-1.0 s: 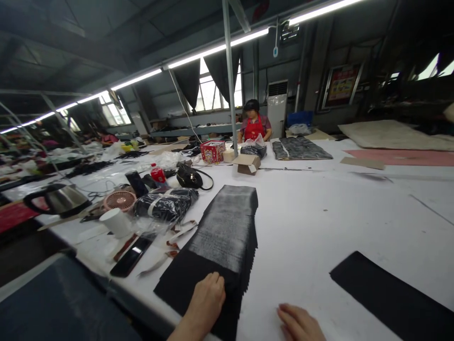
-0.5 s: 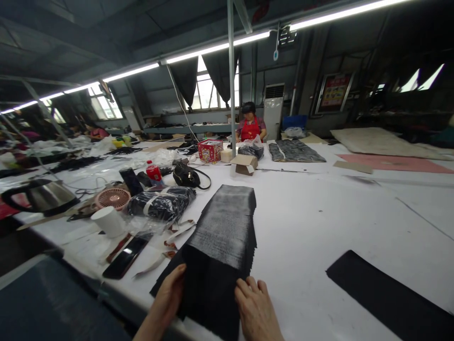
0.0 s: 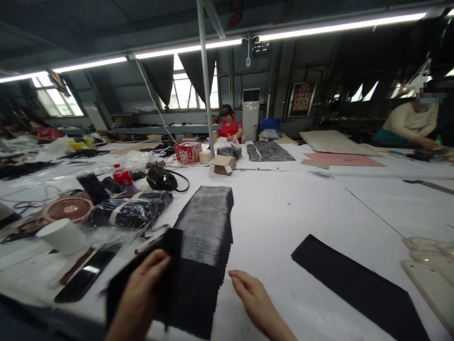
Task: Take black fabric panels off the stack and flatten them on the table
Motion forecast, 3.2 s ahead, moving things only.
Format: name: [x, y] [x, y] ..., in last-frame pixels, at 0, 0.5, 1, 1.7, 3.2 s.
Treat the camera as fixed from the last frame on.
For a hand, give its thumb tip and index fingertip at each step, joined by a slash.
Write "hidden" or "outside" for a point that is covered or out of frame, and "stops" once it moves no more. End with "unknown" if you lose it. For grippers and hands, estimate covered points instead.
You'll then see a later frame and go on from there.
black fabric panel: [229, 307] [287, 321] [274, 309] [269, 297] [272, 306]
right hand: [234, 278]/[227, 278] [282, 282]/[281, 280] [280, 270]/[277, 263] [275, 271]/[269, 260] [280, 274]/[271, 263]

